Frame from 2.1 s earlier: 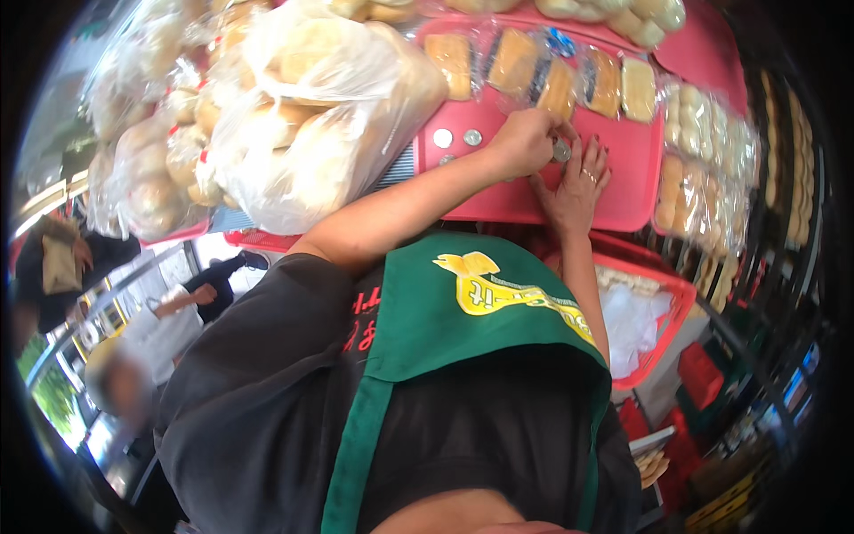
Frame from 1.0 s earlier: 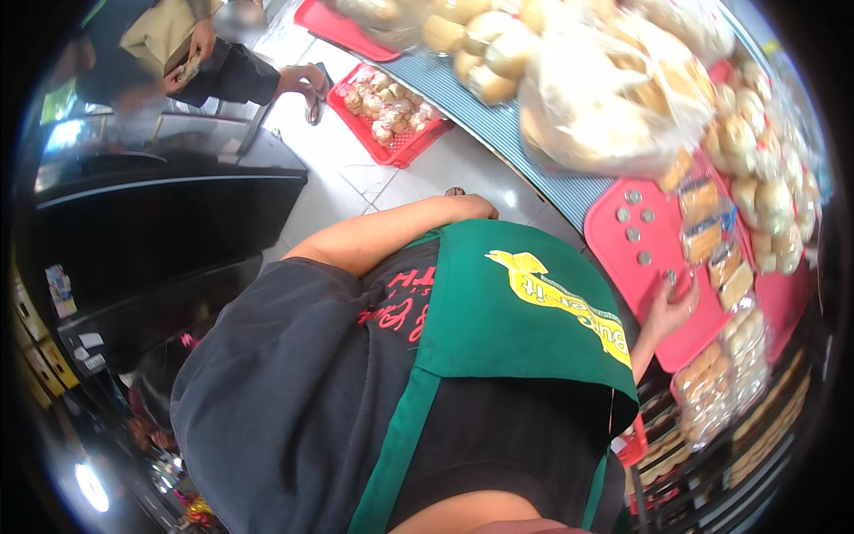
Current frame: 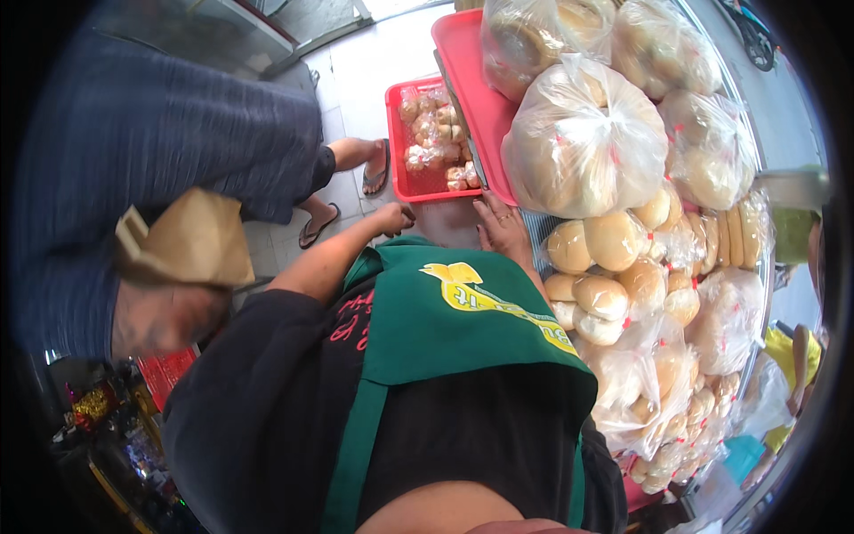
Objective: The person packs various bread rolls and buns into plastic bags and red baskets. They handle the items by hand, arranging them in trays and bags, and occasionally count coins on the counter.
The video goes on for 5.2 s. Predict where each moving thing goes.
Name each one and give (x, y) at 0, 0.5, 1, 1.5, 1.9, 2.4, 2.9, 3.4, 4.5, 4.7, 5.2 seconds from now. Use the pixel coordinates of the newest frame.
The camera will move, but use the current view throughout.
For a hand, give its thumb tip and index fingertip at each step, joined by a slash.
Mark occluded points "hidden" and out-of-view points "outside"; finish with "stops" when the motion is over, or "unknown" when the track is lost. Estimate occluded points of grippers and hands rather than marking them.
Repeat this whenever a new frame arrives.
small clear pack of bread rolls: (467, 153) (467, 153) (474, 155) (477, 159) (459, 218) (483, 276) (526, 397) (563, 477) hidden hidden hidden
left hand: (411, 225)/(413, 220) (430, 212)/(431, 209) (452, 152)/(443, 147) (471, 144)/(457, 145) (444, 212)/(438, 210) (442, 241)/(463, 231) (524, 431)/(582, 417) (513, 433)/(542, 431) (436, 129)/(448, 104) (446, 118)/(460, 85) (427, 64)/(436, 55)
right hand: (484, 226)/(479, 200) (498, 237)/(489, 222) (515, 257)/(513, 241) (522, 254)/(520, 238) (504, 263)/(503, 246) (461, 238)/(462, 219) (520, 476)/(575, 453) (544, 503)/(543, 500) (465, 130)/(467, 95) (456, 126)/(462, 96) (435, 93)/(449, 72)

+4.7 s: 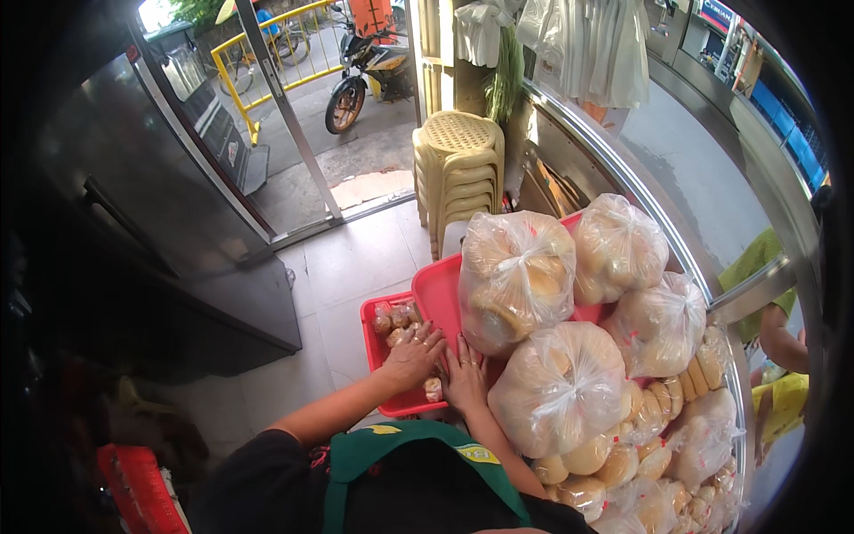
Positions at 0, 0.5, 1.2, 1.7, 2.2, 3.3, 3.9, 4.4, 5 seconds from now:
thin translucent plastic carrier bag: hidden hidden hidden hidden hidden (477, 48) (443, 49) (369, 204) (310, 387)
metal-framed glass door: (240, 133) (240, 133) (240, 133) (240, 133) (238, 128) (257, 96) hidden hidden hidden
left hand: (433, 366)/(444, 336) (413, 314)/(421, 303) (339, 300)/(350, 301) (306, 162)/(301, 150) (277, 127)/(272, 131) (341, 143)/(349, 141) (423, 80)/(435, 71) (385, 212)/(400, 213) (351, 385)/(352, 390)
right hand: (442, 372)/(446, 343) (422, 341)/(433, 319) (436, 306)/(463, 282) (446, 263)/(462, 254) (485, 108)/(488, 106) (479, 41)/(485, 41) (439, 41)/(446, 43) (374, 196)/(395, 185) (286, 405)/(290, 406)

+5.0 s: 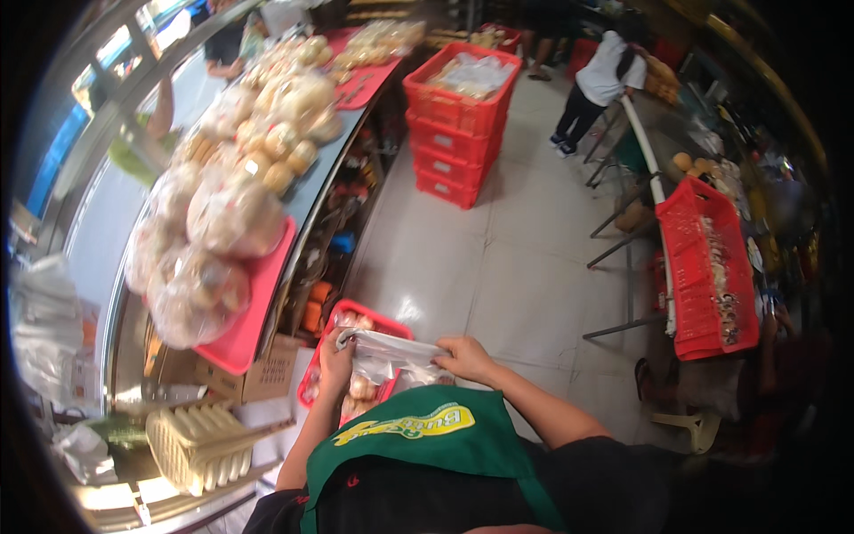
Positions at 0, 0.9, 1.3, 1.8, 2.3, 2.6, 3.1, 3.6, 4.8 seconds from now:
thin translucent plastic carrier bag: (394, 363) (454, 228) (443, 144) (469, 76) (496, 76) (477, 68) (470, 61) (487, 59) (481, 58)
left hand: (352, 340)/(355, 336) (419, 205)/(429, 186) (402, 119)/(409, 107) (448, 53)/(447, 43) (483, 70)/(480, 72) (470, 61)/(469, 64) (471, 58)/(469, 61) (476, 54)/(476, 57) (454, 54)/(463, 51)
right hand: (432, 360)/(431, 358) (476, 218)/(473, 216) (476, 139)/(473, 134) (482, 85)/(483, 83) (486, 64)/(481, 72) (484, 54)/(479, 60) (479, 61)/(481, 59) (481, 56)/(480, 56) (507, 67)/(507, 65)

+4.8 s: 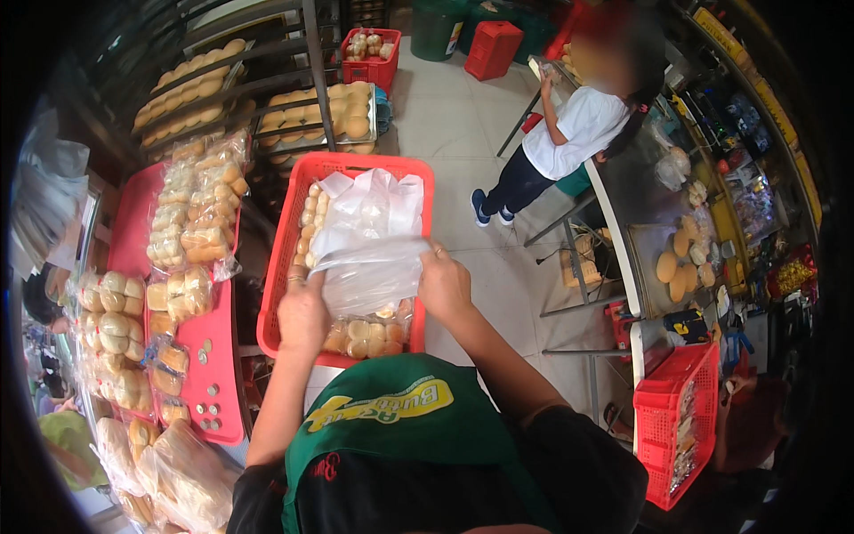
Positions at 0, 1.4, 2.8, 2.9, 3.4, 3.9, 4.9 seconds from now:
small clear pack of bread rolls: (188, 292) (188, 292) hidden hidden (390, 266) (189, 349) (59, 407)
thin translucent plastic carrier bag: (371, 274) (332, 316) (378, 312) (377, 313) (388, 269) (318, 318) hidden
left hand: (318, 296)/(330, 272) (212, 401)/(198, 390) (391, 341)/(400, 323) (388, 336)/(397, 322) (338, 305)/(348, 294) (303, 295)/(301, 277) unknown
right hand: (426, 268)/(423, 257) (374, 289)/(349, 280) (422, 321)/(408, 280) (421, 317)/(400, 286) (469, 240)/(454, 235) (326, 291)/(291, 289) (239, 327)/(229, 324)

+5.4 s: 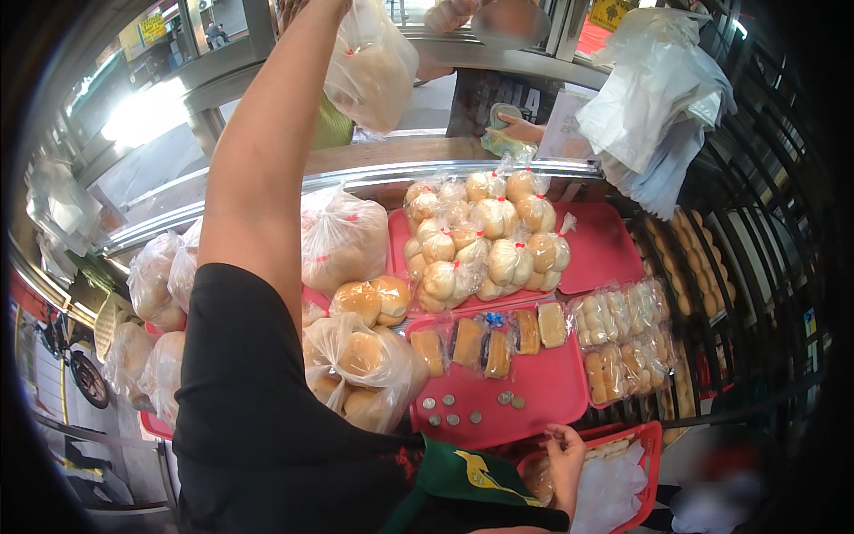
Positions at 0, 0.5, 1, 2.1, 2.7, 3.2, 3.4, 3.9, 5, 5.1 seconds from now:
thin translucent plastic carrier bag: (368, 69) hidden hidden hidden hidden hidden hidden hidden (341, 115) (341, 115)
right hand: (550, 440)/(550, 428) (568, 448)/(567, 436) (530, 457)/(532, 445) (507, 482)/(506, 476) (495, 435)/(525, 388) stops

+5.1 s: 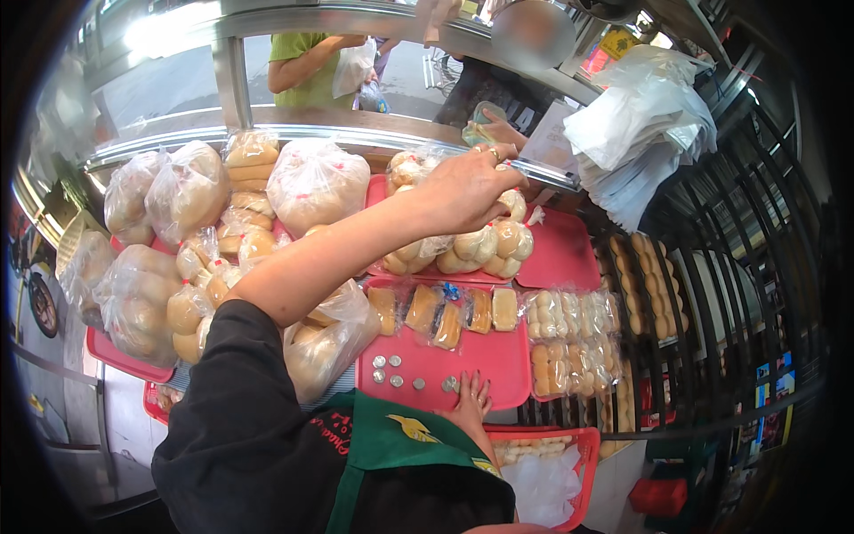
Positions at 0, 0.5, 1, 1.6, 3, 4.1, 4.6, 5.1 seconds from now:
left hand: (501, 211)/(520, 185) (516, 214)/(531, 194) (519, 224)/(532, 204) (508, 322)/(533, 318) outside unknown

